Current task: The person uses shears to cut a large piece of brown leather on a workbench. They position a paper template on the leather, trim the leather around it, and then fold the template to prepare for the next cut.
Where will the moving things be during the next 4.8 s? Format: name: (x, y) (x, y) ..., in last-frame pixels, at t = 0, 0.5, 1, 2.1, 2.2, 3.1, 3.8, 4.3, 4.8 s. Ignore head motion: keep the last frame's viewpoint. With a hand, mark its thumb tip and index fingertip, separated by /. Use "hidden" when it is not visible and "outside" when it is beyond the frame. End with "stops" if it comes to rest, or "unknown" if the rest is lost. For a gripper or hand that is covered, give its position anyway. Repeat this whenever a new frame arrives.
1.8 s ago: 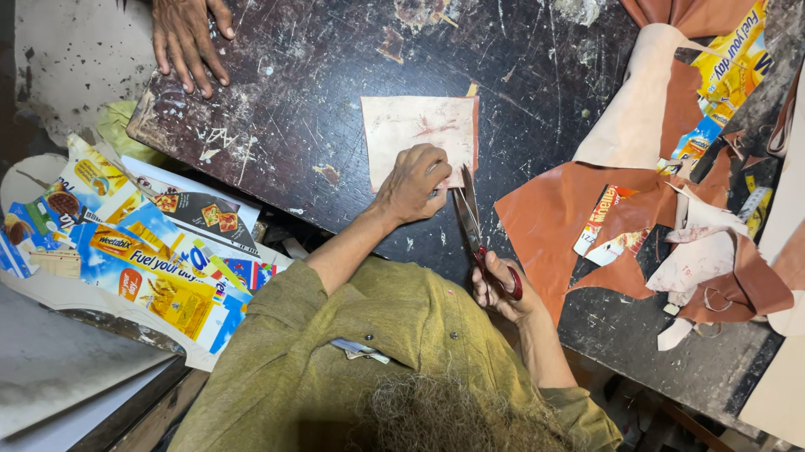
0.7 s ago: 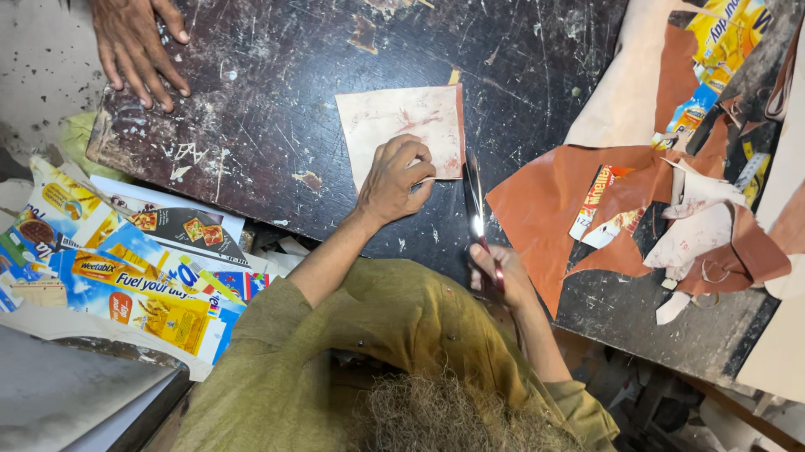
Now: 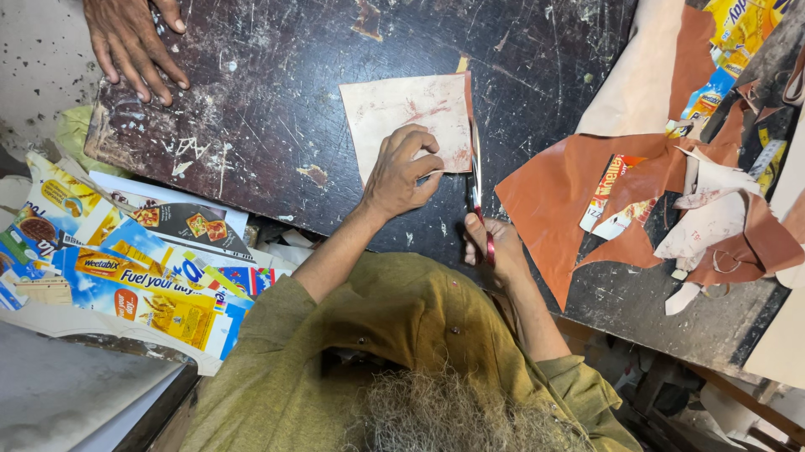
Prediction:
red-handled shears: (479, 207) (482, 193) (480, 176) (586, 267) (599, 279) outside outside outside outside
small square leather piece with pale stained back: (409, 128) (405, 127) (406, 124) (381, 122) (378, 122) (387, 124) (385, 126) (406, 128) (395, 128)
left hand: (439, 175)/(437, 170) (438, 175)/(436, 169) (437, 175)/(435, 169) (379, 125)/(382, 65) (377, 126)/(380, 61) (381, 129)/(379, 69) (378, 126)/(377, 66) (386, 117)/(386, 51) (383, 122)/(378, 69)
right hand: (469, 218)/(468, 239) (466, 206)/(469, 229) (456, 176)/(462, 204) (499, 262)/(520, 273) (503, 269)/(524, 279) outside outside unknown

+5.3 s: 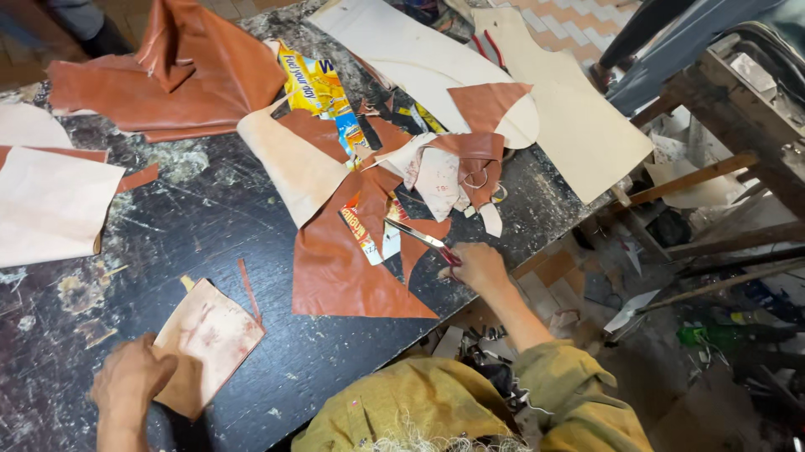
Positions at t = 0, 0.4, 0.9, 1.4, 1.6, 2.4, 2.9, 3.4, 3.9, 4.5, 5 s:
small square leather piece with pale stained back: (208, 345) (314, 301) (402, 278) (611, 126) (585, 131) (539, 150) stops
large irregular brown leather piece: (330, 226) (330, 226) (330, 226) (326, 229) (330, 227) (315, 198) (185, 266) (198, 312) (237, 311) (244, 305) (230, 305)
left hand: (173, 356)/(152, 327) (313, 312)/(310, 302) (370, 283)/(365, 282) (298, 299)/(295, 309) (303, 294)/(298, 304) (305, 197)/(294, 156) (159, 311)/(128, 335) (157, 417)/(136, 434) (222, 407)/(208, 423) (161, 299)/(137, 306) (237, 347)/(181, 334)
right hand: (446, 270)/(465, 257) (411, 299)/(404, 251) (449, 248)/(443, 236) (611, 131)/(626, 110) (601, 132)/(601, 115) (415, 235)/(408, 215) (419, 225)/(411, 212) (366, 267)/(358, 238) (364, 264)/(363, 243) (346, 240)/(341, 234) (332, 175)/(326, 161)

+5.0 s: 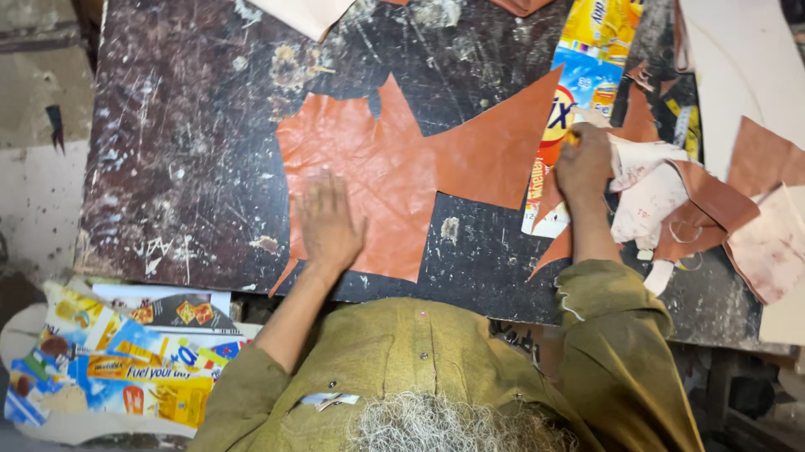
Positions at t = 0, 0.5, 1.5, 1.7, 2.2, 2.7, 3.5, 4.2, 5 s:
small square leather piece with pale stained back: (770, 245) (770, 245) (770, 245) (770, 245) (770, 245) (778, 244) (784, 243) (792, 241) (780, 238)
long white paper template: (742, 69) (742, 69) (742, 69) (742, 69) (742, 69) (742, 69) (742, 69) (742, 69) outside
left hand: (367, 214)/(337, 171) (437, 247)/(427, 196) (441, 244)/(430, 197) (440, 243)/(429, 196) (440, 243)/(431, 197) (442, 243)/(435, 199) (442, 240)/(428, 202) (451, 225)/(437, 195) (448, 218)/(432, 189)
right hand: (566, 127)/(573, 108) (560, 94)/(644, 77) (585, 45)/(648, 39) (588, 39)/(646, 33) (646, 79)/(681, 52) (743, 250)/(786, 222) (748, 243)/(777, 219) (758, 230)/(775, 216) (719, 87)/(740, 87)

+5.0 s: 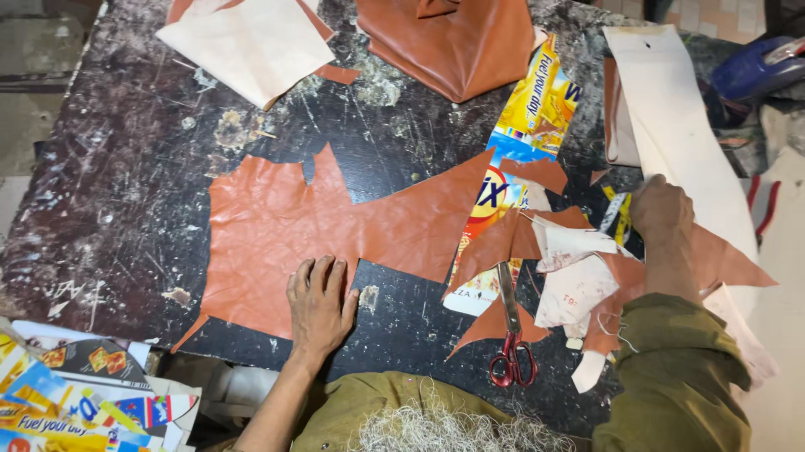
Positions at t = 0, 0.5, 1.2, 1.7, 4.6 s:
long white paper template: (679, 138) (636, 137) (289, 272) (252, 287) (204, 405)
long sleeve-shaped leather piece with pale back: (252, 50) (252, 50) (252, 50) (252, 50) (311, 199)
triangular brown leather scrap: (723, 264) (723, 264) (723, 264) (442, 213) hidden
left hand: (355, 292)/(340, 261) (343, 291)/(337, 264) (192, 282)/(160, 274) (134, 273)/(84, 271) unknown
right hand: (641, 186)/(662, 187) (575, 205)/(585, 175) (364, 328)/(355, 303) (447, 264)/(443, 256) (545, 283)/(535, 277)

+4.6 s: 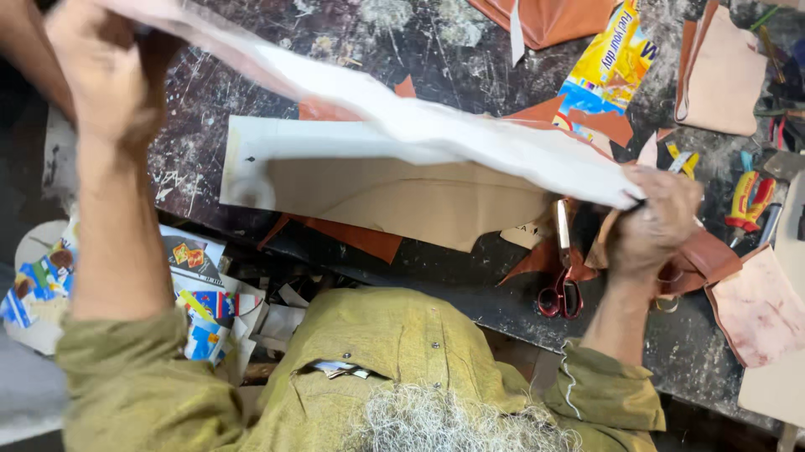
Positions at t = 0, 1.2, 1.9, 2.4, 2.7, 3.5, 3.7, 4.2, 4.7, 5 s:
long sleeve-shaped leather piece with pale back: (402, 113) (373, 175) (380, 182) (371, 180) (392, 187) (414, 184) (413, 180) (399, 183) (403, 185) (413, 175)
right hand: (622, 199)/(614, 190) (502, 156)/(527, 149) (501, 158)/(518, 158) (516, 163)/(524, 159) (542, 169)/(545, 165) (546, 170)/(552, 168) (541, 170)/(554, 167) (547, 169)/(555, 168) (547, 172)/(556, 170) (545, 176)/(553, 171)

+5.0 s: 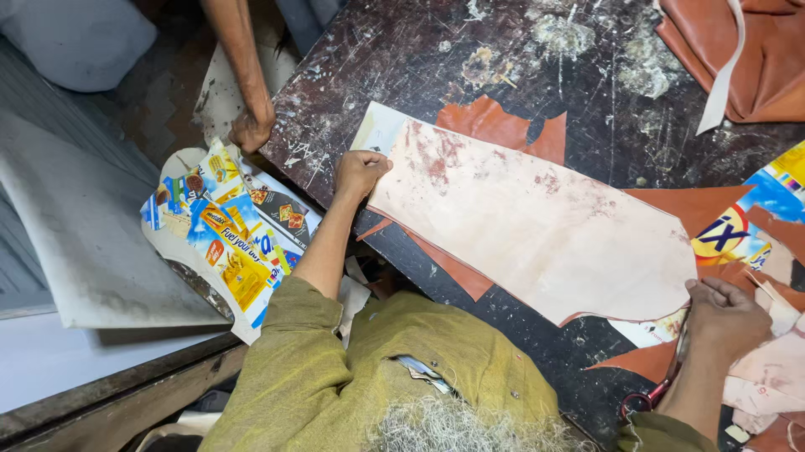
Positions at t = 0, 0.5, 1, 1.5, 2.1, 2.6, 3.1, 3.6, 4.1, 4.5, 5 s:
small square leather piece with pale stained back: outside outside outside outside outside outside (791, 416) (454, 238) (433, 193) stops
left hand: (395, 162)/(389, 161) (395, 162)/(387, 160) (394, 160)/(389, 156) (395, 163)/(388, 153) (405, 163)/(385, 145) (400, 236)/(400, 225) (538, 332)/(551, 301) (399, 197)/(465, 207) (409, 186)/(411, 169) (410, 179)/(409, 182) (399, 186)/(401, 179)
right hand: (693, 276)/(706, 274) (690, 280)/(703, 278) (688, 279)/(700, 281) (688, 273)/(699, 273) (734, 319)/(764, 317) outside (801, 377)/outside (526, 225)/(523, 217) (464, 196)/(483, 191) (483, 208)/(495, 199) (672, 267)/(706, 270)

